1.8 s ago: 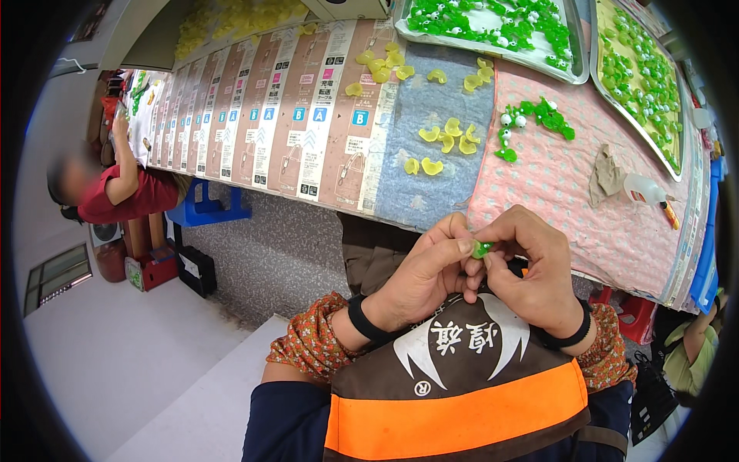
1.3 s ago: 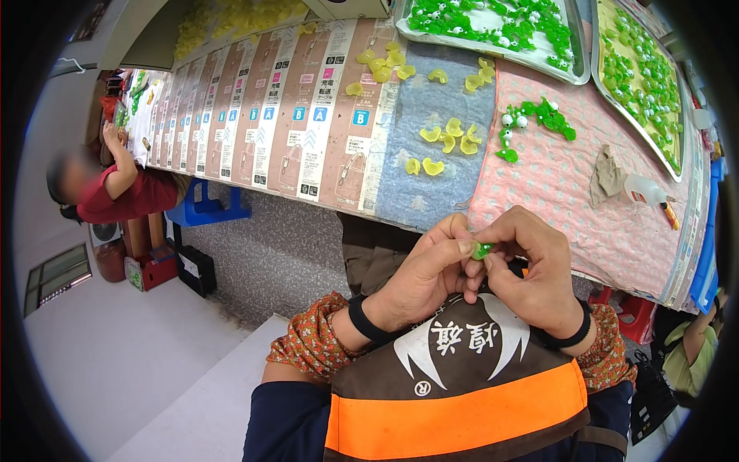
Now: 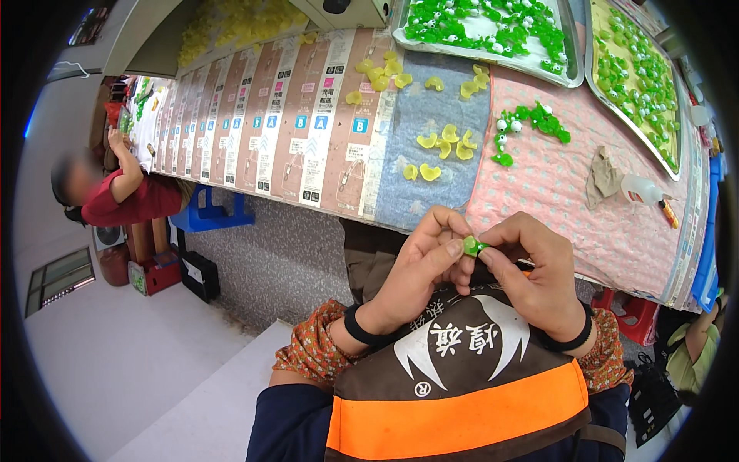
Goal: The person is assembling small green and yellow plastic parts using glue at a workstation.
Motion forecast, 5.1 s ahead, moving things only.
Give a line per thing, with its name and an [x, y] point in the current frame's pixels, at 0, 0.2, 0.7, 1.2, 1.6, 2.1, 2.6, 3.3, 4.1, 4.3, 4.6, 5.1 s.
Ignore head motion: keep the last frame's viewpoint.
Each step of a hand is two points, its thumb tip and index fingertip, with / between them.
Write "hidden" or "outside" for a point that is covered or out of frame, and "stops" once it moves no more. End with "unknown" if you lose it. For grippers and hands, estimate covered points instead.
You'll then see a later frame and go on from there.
green toy with yellow shell: [473, 246] [476, 246] [480, 250] [497, 255] [683, 170] [685, 147] hidden hidden hidden hidden hidden hidden
white glue bottle: [641, 189] [641, 189] [641, 189] [641, 189] [641, 189] [641, 189] [652, 179] [650, 206] [638, 219] [613, 216] [575, 203] [542, 218]
yellow plastic shell: [464, 152] [464, 152] [464, 152] [464, 152] [464, 152] [464, 152] [464, 152] [464, 152] [475, 164] [478, 172] [483, 185] [491, 209]
left hand: [457, 239]/[464, 231] [464, 251]/[466, 231] [471, 263]/[470, 231] [484, 269]/[491, 239] [463, 250]/[473, 233] [451, 231]/[461, 223] [430, 206]/[440, 196] [432, 158]/[440, 146] [460, 160]/[461, 149] [472, 165]/[474, 155] [489, 178]/[490, 169] [503, 255]/[511, 233]
right hand: [491, 253]/[490, 244] [492, 252]/[493, 244] [494, 258]/[498, 247] [512, 262]/[521, 257] [684, 180]/[688, 181] [688, 155]/[690, 154] [647, 166]/[666, 171] [650, 210]/[657, 204] [640, 229]/[625, 190] [610, 229]/[603, 194] [552, 213]/[562, 183] [515, 229]/[532, 204]

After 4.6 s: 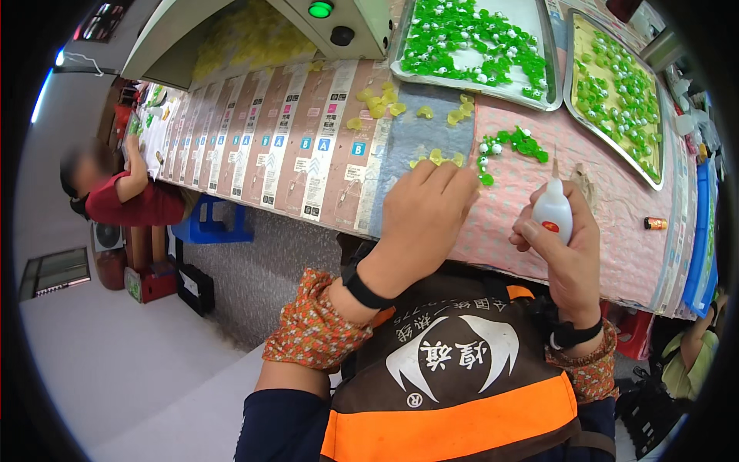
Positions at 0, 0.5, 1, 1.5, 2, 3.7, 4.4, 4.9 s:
white glue bottle: [552, 216] [522, 232] [518, 237] [516, 249] [545, 193] [569, 203] [563, 215] [547, 223]
yellow plastic shell: [466, 202] [472, 223] [479, 246] [473, 290] hidden hidden hidden [475, 254]
left hand: [472, 196]/[472, 187] [483, 264]/[490, 243] [474, 263]/[484, 232] [460, 247]/[472, 242] [434, 197]/[458, 205] [447, 265]/[457, 242] [433, 263]/[440, 243] [469, 257]/[472, 240]
right hand: [528, 225]/[538, 198] [493, 240]/[510, 218] [486, 245]/[505, 225] [491, 255]/[508, 228] [520, 199]/[520, 178] [560, 203]/[558, 179] [551, 218]/[551, 191] [528, 229]/[536, 206]

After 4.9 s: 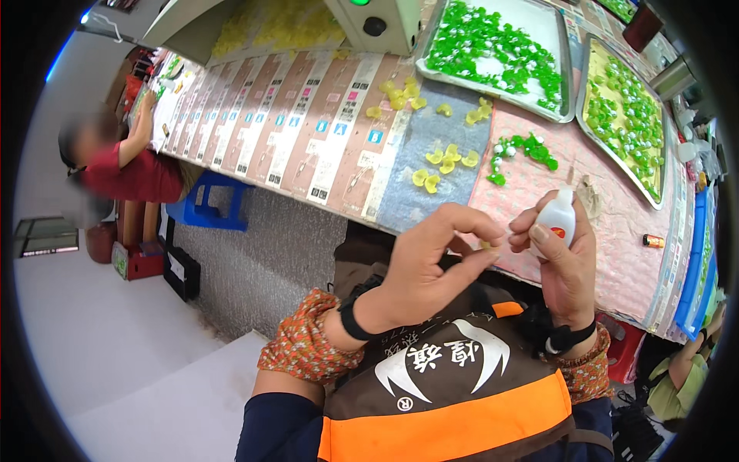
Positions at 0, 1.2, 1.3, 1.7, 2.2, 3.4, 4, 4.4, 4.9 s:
white glue bottle: [554, 223] [539, 232] [539, 230] [555, 225] [556, 227] [633, 239] [593, 231] [536, 230] [533, 230]
yellow plastic shell: [486, 245] [502, 245] [502, 244] [520, 234] [519, 238] [607, 232] [557, 237] [497, 242] [483, 238]
green and white toy body: [495, 165] [495, 165] [495, 165] [495, 165] [478, 164] [469, 164] stops
left hand: [478, 250]/[484, 231] [497, 253]/[503, 233] [497, 252]/[504, 232] [485, 194]/[499, 182] [473, 174]/[480, 158] [497, 215]/[508, 194] [522, 244]/[531, 221] [490, 254]/[501, 226] [473, 245]/[487, 226]
right hand: [538, 225]/[545, 205] [512, 235]/[530, 222] [511, 235]/[529, 221] [527, 226]/[545, 211] [528, 230]/[545, 214] [615, 229]/[625, 219] [568, 229]/[588, 212] [505, 232]/[527, 215] [510, 234]/[526, 211]

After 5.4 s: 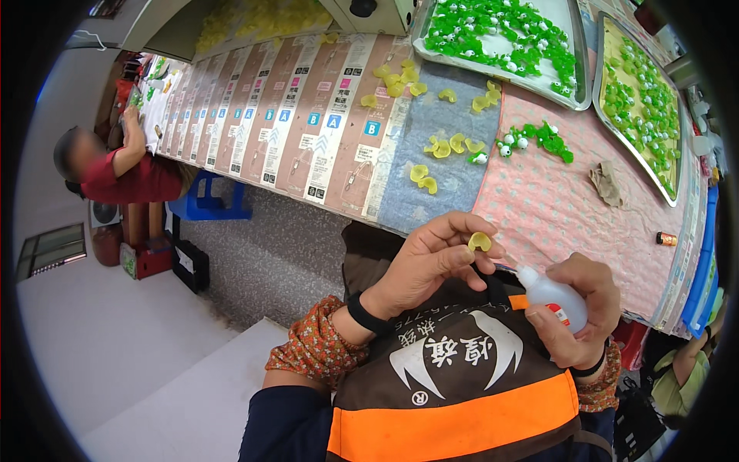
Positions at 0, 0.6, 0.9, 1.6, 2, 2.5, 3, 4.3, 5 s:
white glue bottle: [555, 301] [560, 293] [543, 248] [532, 235] [517, 238] [512, 250] [529, 239] [547, 299] [534, 298]
yellow plastic shell: [479, 241] [448, 276] [481, 233] [492, 236] [489, 237] [489, 239] [489, 241] [474, 240] [476, 249]
left hand: [468, 246]/[485, 229] [460, 228]/[486, 220] [453, 204]/[487, 192] [479, 221]/[502, 208] [485, 227]/[503, 213] [485, 239]/[499, 227] [486, 250]/[492, 229] [460, 241]/[481, 232] [460, 249]/[483, 239]
right hand: [533, 312]/[555, 274] [538, 304]/[565, 261] [518, 259]/[536, 224] [510, 238]/[528, 212] [501, 240]/[516, 213] [505, 258]/[511, 220] [505, 242]/[524, 213] [527, 310]/[549, 265] [514, 303]/[530, 276]

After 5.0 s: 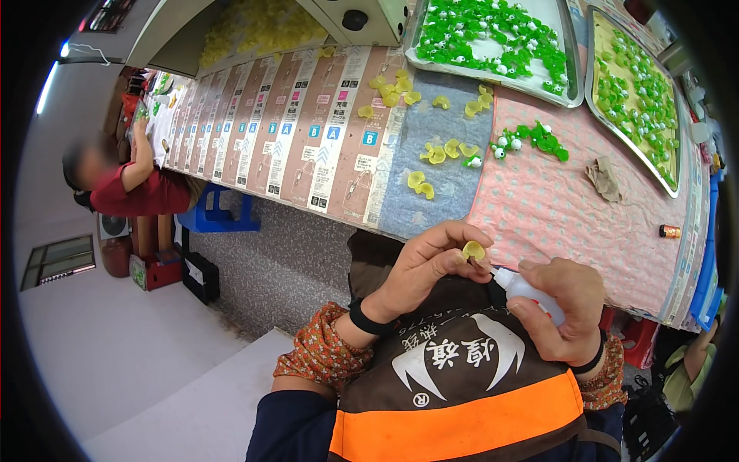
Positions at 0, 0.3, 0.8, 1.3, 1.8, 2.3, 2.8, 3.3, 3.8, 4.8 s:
white glue bottle: [531, 297] [532, 293] [529, 294] [539, 291] [530, 288] [537, 286] [540, 296] [525, 291] [525, 288] [625, 212]
yellow plastic shell: [473, 251] [473, 252] [473, 252] [471, 242] [469, 242] [471, 242] [465, 235] [457, 234] [462, 235] [468, 227]
left hand: [457, 251]/[480, 241] [456, 252]/[479, 244] [458, 249]/[479, 245] [460, 246]/[475, 232] [463, 253]/[471, 229] [453, 243]/[477, 231] [448, 237]/[474, 222] [442, 241]/[463, 221] [446, 243]/[470, 221] [458, 231]/[472, 219]
right hand: [512, 303]/[526, 275] [512, 301]/[526, 270] [510, 299]/[525, 269] [517, 298]/[533, 271] [511, 295]/[526, 267] [516, 293]/[531, 262] [522, 305]/[542, 268] [505, 299]/[526, 266] [502, 295]/[524, 265] [619, 215]/[630, 182]

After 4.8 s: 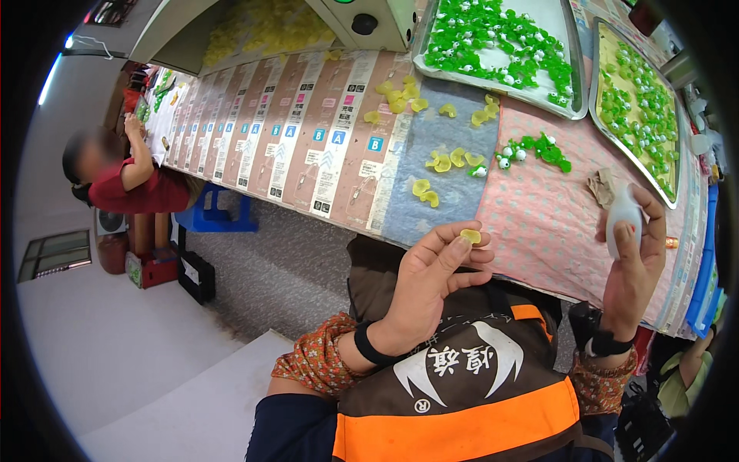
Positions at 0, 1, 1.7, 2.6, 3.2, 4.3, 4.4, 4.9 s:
white glue bottle: [624, 223] [627, 195] stops
yellow plastic shell: [470, 236] [479, 236] [474, 240] [480, 243] [486, 254] [490, 269] stops
green and white toy body: [563, 165] [563, 165] [577, 178] [575, 211] [487, 262] stops
left hand: [460, 239]/[474, 227] [467, 238]/[485, 227] [459, 243]/[480, 231] [465, 248]/[485, 233] [477, 263]/[489, 238] [482, 282]/[493, 251] [482, 282]/[493, 251] [480, 271]/[490, 253]
right hand: [618, 226]/[630, 193] [622, 191]/[625, 181] [575, 181]/[579, 174] [586, 217]/[589, 209] [507, 276]/[508, 265] [506, 282]/[510, 276] [507, 281]/[510, 276] [506, 277]/[508, 269]

